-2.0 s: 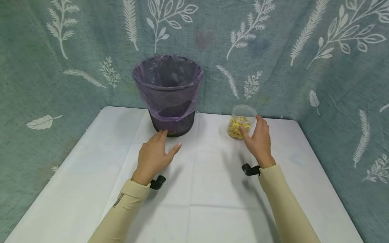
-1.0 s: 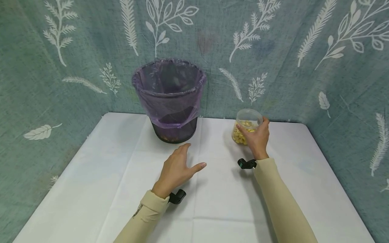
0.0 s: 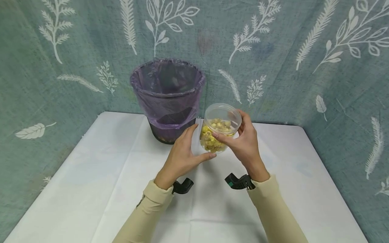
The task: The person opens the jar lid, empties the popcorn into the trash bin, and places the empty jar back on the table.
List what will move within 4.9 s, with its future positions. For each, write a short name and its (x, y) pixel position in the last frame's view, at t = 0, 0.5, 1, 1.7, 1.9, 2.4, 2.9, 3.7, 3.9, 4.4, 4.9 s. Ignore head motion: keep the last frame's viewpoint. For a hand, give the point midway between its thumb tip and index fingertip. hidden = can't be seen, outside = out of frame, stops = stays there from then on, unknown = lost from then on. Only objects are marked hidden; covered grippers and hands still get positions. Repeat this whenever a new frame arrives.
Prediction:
clear plastic jar: (218, 131) (210, 134) (211, 137) (212, 140) (210, 135) (213, 140) (213, 141) (213, 142) (216, 150) (211, 135) (217, 148)
clear round jar lid: (223, 118) (214, 125) (215, 125) (216, 126) (215, 123) (218, 127) (217, 128) (217, 128) (221, 137) (218, 123) (221, 135)
yellow popcorn: (215, 136) (207, 139) (208, 141) (209, 146) (205, 139) (210, 146) (210, 146) (210, 146) (213, 155) (207, 139) (214, 153)
left hand: (199, 138) (201, 140) (202, 142) (202, 143) (201, 139) (203, 144) (202, 144) (202, 144) (203, 151) (204, 140) (205, 150)
right hand: (217, 121) (208, 128) (210, 126) (221, 123) (214, 122) (217, 126) (222, 127) (218, 128) (220, 133) (216, 122) (220, 132)

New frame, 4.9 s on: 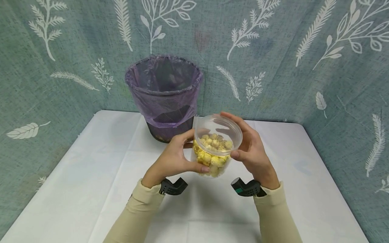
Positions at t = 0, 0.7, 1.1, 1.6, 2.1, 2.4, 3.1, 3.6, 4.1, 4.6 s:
clear plastic jar: (215, 147) (209, 134) (214, 143) (212, 140) (211, 139) (214, 149) (206, 132) (210, 142) (204, 132) (207, 137)
clear round jar lid: (219, 134) (215, 123) (219, 129) (216, 126) (217, 125) (218, 137) (214, 122) (215, 128) (212, 122) (213, 126)
yellow popcorn: (212, 153) (205, 138) (211, 149) (210, 146) (208, 145) (212, 155) (202, 136) (207, 147) (201, 136) (203, 141)
left hand: (202, 150) (200, 139) (203, 146) (202, 143) (201, 142) (202, 152) (197, 137) (199, 144) (197, 137) (198, 141)
right hand: (218, 130) (212, 121) (218, 126) (221, 125) (217, 124) (218, 131) (211, 122) (216, 125) (214, 120) (210, 124)

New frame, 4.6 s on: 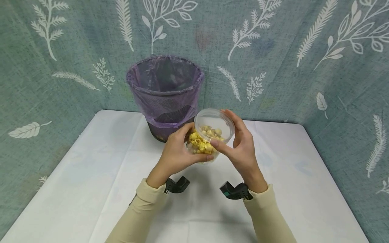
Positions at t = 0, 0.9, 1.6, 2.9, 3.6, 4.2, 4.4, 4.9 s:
clear plastic jar: (208, 137) (205, 143) (203, 141) (191, 136) (182, 133) (176, 130) (170, 128) (129, 85)
clear round jar lid: (215, 126) (251, 117) (247, 141) (247, 146) stops
yellow popcorn: (204, 141) (203, 149) (200, 147) (188, 141) (180, 138) (174, 136) (169, 135) (129, 93)
left hand: (199, 141) (192, 146) (190, 144) (177, 138) (168, 134) (163, 132) (158, 131) (117, 87)
right hand: (211, 124) (247, 116) (245, 133) (222, 111) (187, 71) stops

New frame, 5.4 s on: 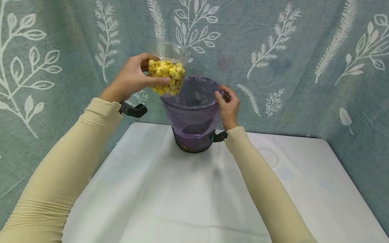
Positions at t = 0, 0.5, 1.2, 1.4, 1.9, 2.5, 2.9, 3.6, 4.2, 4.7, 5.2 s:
clear plastic jar: (168, 70) (184, 63) (188, 71) (188, 71) (188, 72) (189, 74) (191, 75) (191, 77) (191, 79) stops
yellow popcorn: (167, 76) (180, 69) (183, 74) (184, 74) (187, 77) (190, 79) (192, 79) (192, 81) (193, 83) stops
left hand: (158, 70) (175, 62) (179, 71) (178, 71) (180, 73) (183, 75) (184, 74) (184, 77) (184, 79) stops

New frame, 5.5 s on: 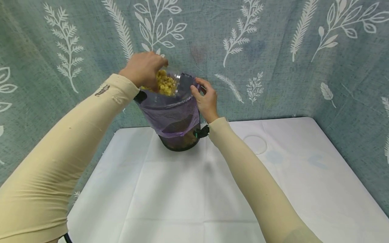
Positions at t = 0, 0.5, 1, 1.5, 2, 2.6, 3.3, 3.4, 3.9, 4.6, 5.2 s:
clear plastic jar: (163, 78) (164, 78) (165, 78) (165, 78) (167, 79) (170, 79) (172, 78) stops
yellow popcorn: (165, 83) (167, 83) (164, 84) (165, 84) (169, 86) (170, 90) (166, 87) (166, 87) (173, 90) (181, 141) (181, 141)
left hand: (156, 79) (155, 78) (155, 78) (156, 78) (157, 78) (156, 77) (159, 76) (158, 76) (163, 66) (161, 69) (161, 76)

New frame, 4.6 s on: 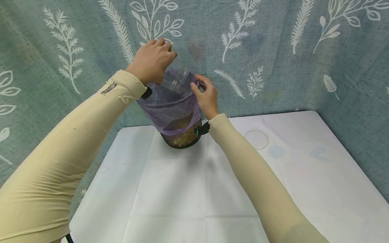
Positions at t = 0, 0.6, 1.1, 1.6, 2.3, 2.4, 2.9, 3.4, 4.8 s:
clear plastic jar: (173, 74) (171, 74) (170, 71) (167, 65) (158, 64) (158, 64) (157, 64) (158, 65) (191, 147)
left hand: (158, 67) (159, 74) (160, 71) (155, 65) (151, 65) (151, 65) (149, 65) (150, 67) (183, 152)

